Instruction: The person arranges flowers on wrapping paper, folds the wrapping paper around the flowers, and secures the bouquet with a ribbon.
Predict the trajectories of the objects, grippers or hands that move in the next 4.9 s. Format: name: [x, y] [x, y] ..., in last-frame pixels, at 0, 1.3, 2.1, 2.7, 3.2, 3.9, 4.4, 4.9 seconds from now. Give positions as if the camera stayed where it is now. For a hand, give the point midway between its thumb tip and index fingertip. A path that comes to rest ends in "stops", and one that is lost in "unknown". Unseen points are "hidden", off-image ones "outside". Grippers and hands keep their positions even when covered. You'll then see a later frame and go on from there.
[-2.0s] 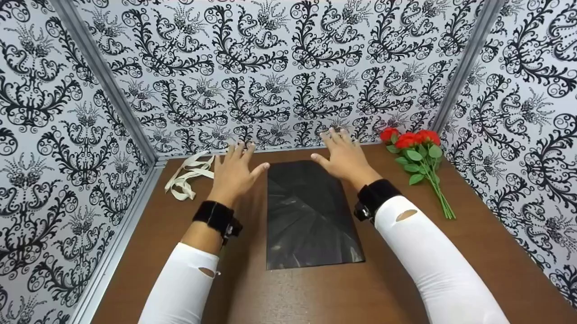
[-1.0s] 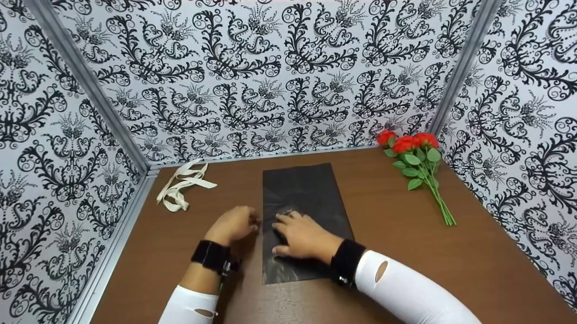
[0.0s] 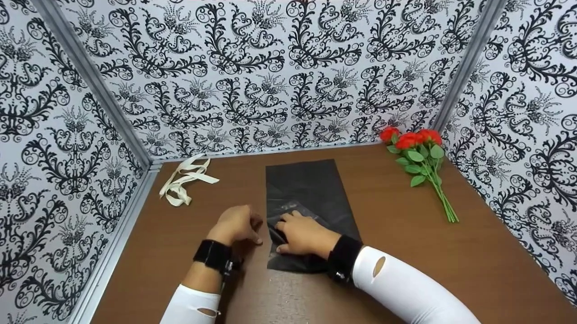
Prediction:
black wrapping paper sheet: [309, 212] [310, 204] [310, 215] [307, 207] [313, 200] [309, 215] stops
left hand: [260, 239] [269, 223] [273, 211] [290, 233] [267, 234] [256, 234] [257, 217] [260, 221]
right hand: [278, 241] [284, 221] [292, 199] [327, 182] [368, 189] [351, 201] [346, 228] [345, 221]

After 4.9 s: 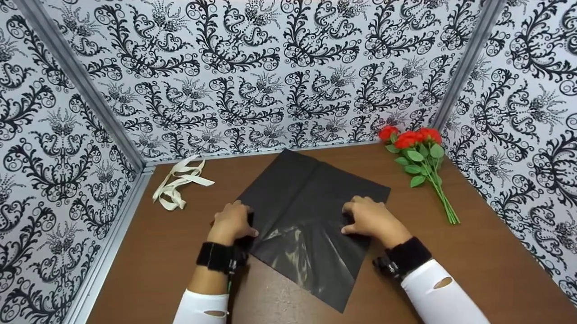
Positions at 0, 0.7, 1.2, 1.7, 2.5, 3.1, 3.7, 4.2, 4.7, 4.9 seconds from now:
red artificial rose: [438, 168] [438, 168] [438, 168] [438, 168] [438, 168] [438, 168] [439, 165] [404, 144] [333, 175] [313, 181]
right hand: [344, 224] [350, 223] [350, 226] [351, 228] [387, 193] [442, 193] [449, 190] [406, 175] [342, 206] [322, 214]

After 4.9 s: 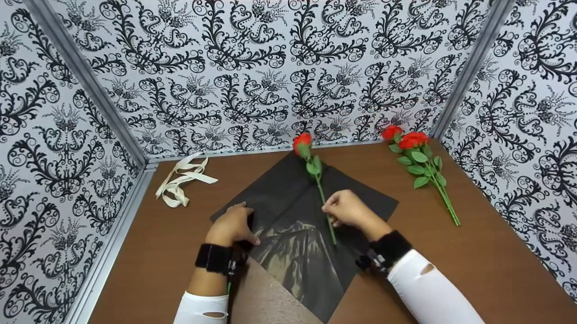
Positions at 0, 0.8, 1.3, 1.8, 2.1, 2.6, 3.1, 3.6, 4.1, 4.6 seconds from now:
red artificial rose: [317, 180] [301, 182] stops
red artificial rose: [431, 173] [431, 173] [431, 173] [431, 173] [431, 173] [431, 173] [431, 173] [430, 172] [434, 170] [422, 149]
right hand: [326, 214] [308, 214] [305, 209] [339, 190] [379, 181] [436, 186] [446, 192] [447, 201] [451, 199] [419, 178]

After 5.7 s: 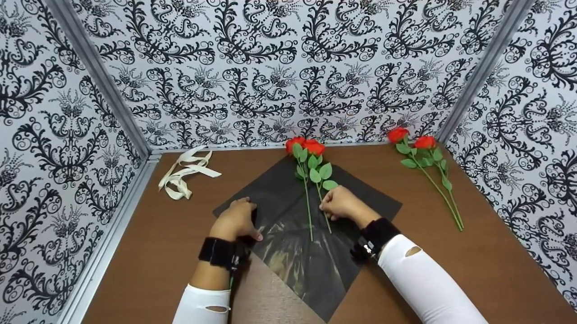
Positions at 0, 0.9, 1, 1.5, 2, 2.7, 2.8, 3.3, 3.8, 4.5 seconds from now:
red artificial rose: [425, 172] [425, 172] [425, 172] [425, 172] [425, 172] [426, 171] [426, 171] [427, 172] [429, 168] [368, 149]
right hand: [324, 212] [318, 208] [324, 203] [388, 185] [443, 190] [446, 207] [446, 207] [451, 209] [442, 196] [376, 193]

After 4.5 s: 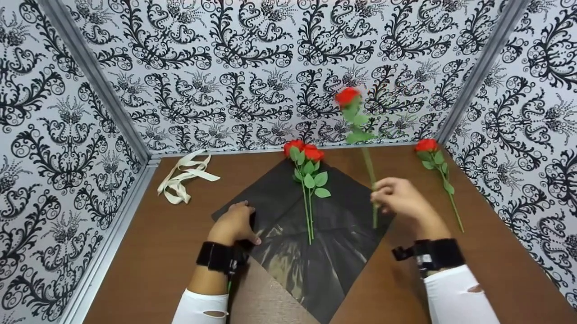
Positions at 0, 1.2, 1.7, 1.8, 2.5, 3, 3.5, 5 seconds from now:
red artificial rose: [365, 151] [307, 179] stops
red artificial rose: [446, 181] [446, 181] [446, 181] [446, 181] [446, 181] [446, 181] [444, 182] [323, 177]
right hand: [374, 196] [312, 219] [322, 211] [331, 206] [417, 190] [455, 197] [452, 207] [326, 196]

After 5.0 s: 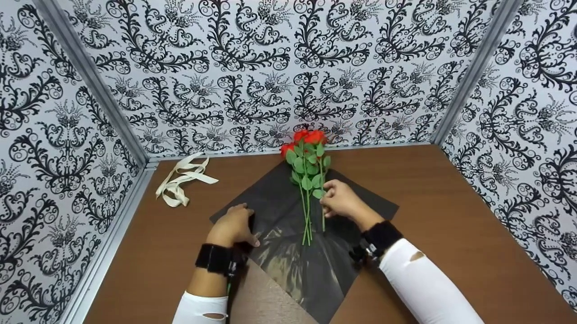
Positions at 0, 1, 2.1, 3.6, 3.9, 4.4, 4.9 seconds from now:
black wrapping paper sheet: [298, 225] [298, 225] [298, 225] [298, 225] [292, 224] [292, 217] [290, 210]
left hand: [258, 229] [258, 229] [258, 229] [278, 253] [280, 253] [290, 256] [287, 237]
right hand: [324, 197] [318, 202] [316, 201] [316, 289] [315, 287] [313, 261] [313, 240]

